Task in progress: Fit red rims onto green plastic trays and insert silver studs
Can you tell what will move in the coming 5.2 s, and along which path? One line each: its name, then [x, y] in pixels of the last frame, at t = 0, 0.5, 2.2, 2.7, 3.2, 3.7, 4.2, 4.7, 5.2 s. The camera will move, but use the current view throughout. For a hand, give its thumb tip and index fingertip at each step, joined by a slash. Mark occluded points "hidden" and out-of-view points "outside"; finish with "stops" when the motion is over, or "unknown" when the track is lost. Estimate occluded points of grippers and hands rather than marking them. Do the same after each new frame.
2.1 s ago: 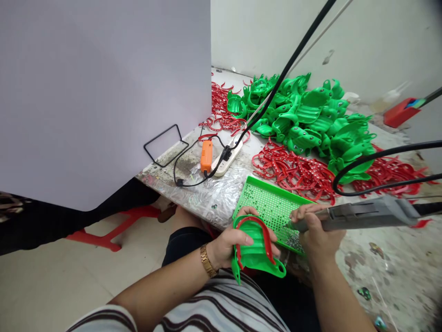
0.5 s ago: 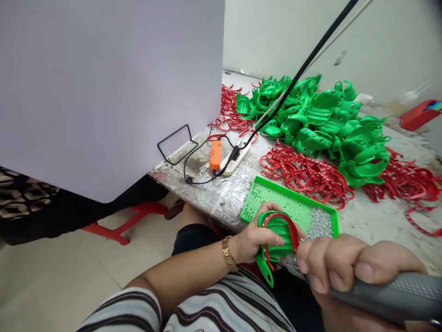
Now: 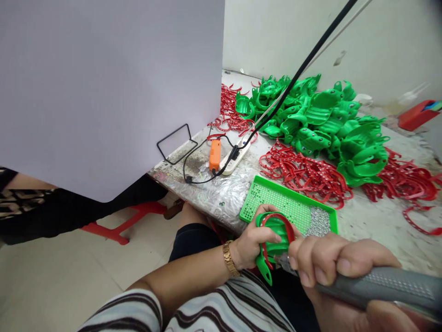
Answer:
green plastic tray with red rim: [274, 239] [261, 245] hidden hidden hidden hidden hidden hidden hidden
green plastic tray: hidden hidden hidden [386, 225] [286, 210] [244, 203] [246, 205] [275, 217] [267, 205]
red curved rim: hidden hidden hidden hidden hidden hidden [310, 160] [271, 196] [291, 188]
left hand: [280, 242]/[282, 216] [266, 242]/[266, 218] unknown
right hand: [393, 313]/[349, 280] [428, 317]/[331, 254] [318, 158]/[322, 158] [411, 242]/[392, 237] [292, 243]/[290, 228] [278, 169]/[281, 168] [306, 166]/[313, 155] [288, 192]/[281, 191] [302, 200]/[301, 203]

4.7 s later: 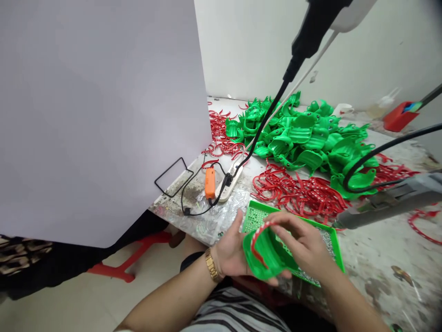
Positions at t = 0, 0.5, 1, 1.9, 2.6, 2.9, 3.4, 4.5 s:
grey electric screwdriver: [394, 201] [394, 201] [394, 201] [394, 201] [394, 201] [368, 180] [343, 220] [333, 226]
green plastic tray: [268, 253] [258, 241] [267, 263] [270, 268] [269, 268] [265, 259] [263, 263] [265, 264]
red curved rim: [261, 231] [280, 219] [266, 235] [269, 237] [267, 237] [263, 231] [261, 236] [263, 238]
left hand: [239, 210]/[288, 241] [244, 219]/[271, 217] [252, 228]/[286, 243] [251, 230]/[289, 241] [268, 272]/[290, 251] [263, 262]/[277, 233] [265, 269]/[275, 236] [268, 269]/[275, 237]
right hand: [275, 227]/[270, 224] [291, 233]/[293, 233] [276, 243]/[276, 243] [279, 247]/[283, 257] [275, 248]/[279, 253] [335, 199]/[363, 178] [299, 224]/[305, 222] [293, 225]/[297, 229]

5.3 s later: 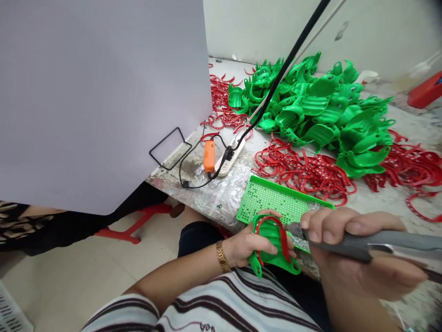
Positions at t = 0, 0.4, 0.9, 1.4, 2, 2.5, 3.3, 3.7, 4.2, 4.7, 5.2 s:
grey electric screwdriver: [380, 247] [381, 244] [377, 241] [383, 228] [353, 209] [340, 201] [351, 253] [351, 253] [354, 251] [353, 241] [338, 206]
green plastic tray: [271, 244] [273, 246] [274, 249] [260, 246] [255, 234] [253, 230] [255, 230] [256, 230] [257, 232] [254, 228] [243, 220]
red curved rim: [272, 219] [274, 220] [275, 222] [261, 219] [254, 209] [252, 206] [255, 205] [256, 206] [257, 208] [254, 205] [242, 198]
left hand: [276, 255]/[286, 219] [279, 260]/[285, 220] [280, 263]/[284, 224] [268, 257]/[277, 224] [257, 242]/[266, 209] [255, 237]/[263, 203] [261, 239]/[266, 202] [261, 241]/[267, 203] [264, 244]/[268, 204] [261, 241]/[259, 203] [249, 227]/[251, 197]
right hand: [424, 280]/[360, 240] [388, 259]/[348, 232] [339, 233]/[333, 228] [378, 232]/[349, 217] unknown

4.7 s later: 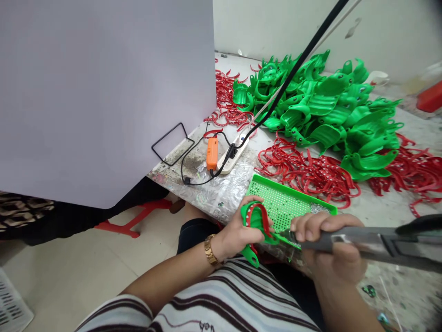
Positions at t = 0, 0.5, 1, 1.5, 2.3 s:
grey electric screwdriver: [369, 244] [348, 208] [343, 207] [375, 276] [373, 285]
green plastic tray: [257, 227] [246, 218] [245, 218] [260, 228] [265, 231]
red curved rim: [258, 204] [245, 196] [244, 196] [262, 203] [267, 207]
left hand: [264, 240]/[262, 201] [252, 225]/[254, 196] [255, 221]/[254, 194] [251, 200]/[266, 201] [263, 205]/[272, 205]
right hand: [342, 245]/[330, 231] [293, 204]/[296, 207] [290, 203]/[293, 209] [425, 305]/[367, 266] [356, 300]/[328, 274]

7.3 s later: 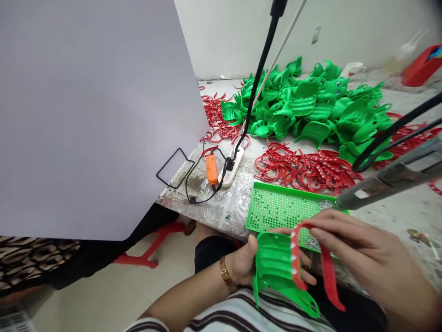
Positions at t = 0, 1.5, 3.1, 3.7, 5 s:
grey electric screwdriver: [394, 178] [394, 178] [344, 195] [354, 246] [360, 231]
green plastic tray: [278, 267] [276, 264] [269, 254] [278, 260] [272, 265]
red curved rim: [309, 226] [274, 232] [266, 227] [274, 232] [271, 234]
left hand: [253, 237]/[300, 234] [271, 263]/[295, 234] [268, 254]/[282, 225] [276, 264]/[289, 232] [276, 272]/[284, 238]
right hand: [312, 236]/[299, 229] [343, 225]/[364, 227] [297, 199]/[301, 202] [389, 273]/[342, 237] [408, 262]/[334, 223]

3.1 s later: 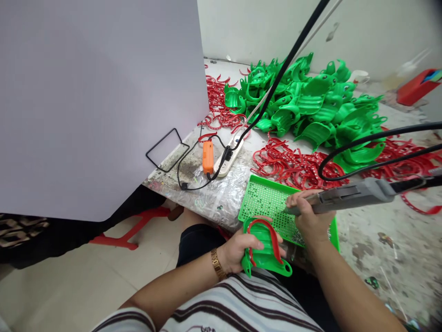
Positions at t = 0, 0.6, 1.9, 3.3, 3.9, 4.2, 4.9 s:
grey electric screwdriver: [345, 197] [374, 259] [369, 240] [347, 253] [337, 260] [336, 256] [345, 225]
green plastic tray: [263, 247] [272, 255] [265, 258] [255, 242] [257, 245] [257, 244] [245, 236]
red curved rim: [262, 221] [271, 227] [266, 229] [253, 215] [255, 217] [255, 217] [244, 210]
left hand: [263, 248]/[278, 221] [271, 259]/[285, 228] [269, 266]/[278, 233] [259, 230]/[268, 230] [265, 237]/[263, 214] [264, 234]/[268, 227] [252, 224]/[250, 209]
right hand: [297, 197]/[300, 200] [428, 288]/[358, 241] [432, 273]/[345, 225] [391, 276]/[340, 239] [337, 275]/[314, 250] [327, 256]/[313, 247] [307, 229]/[306, 220]

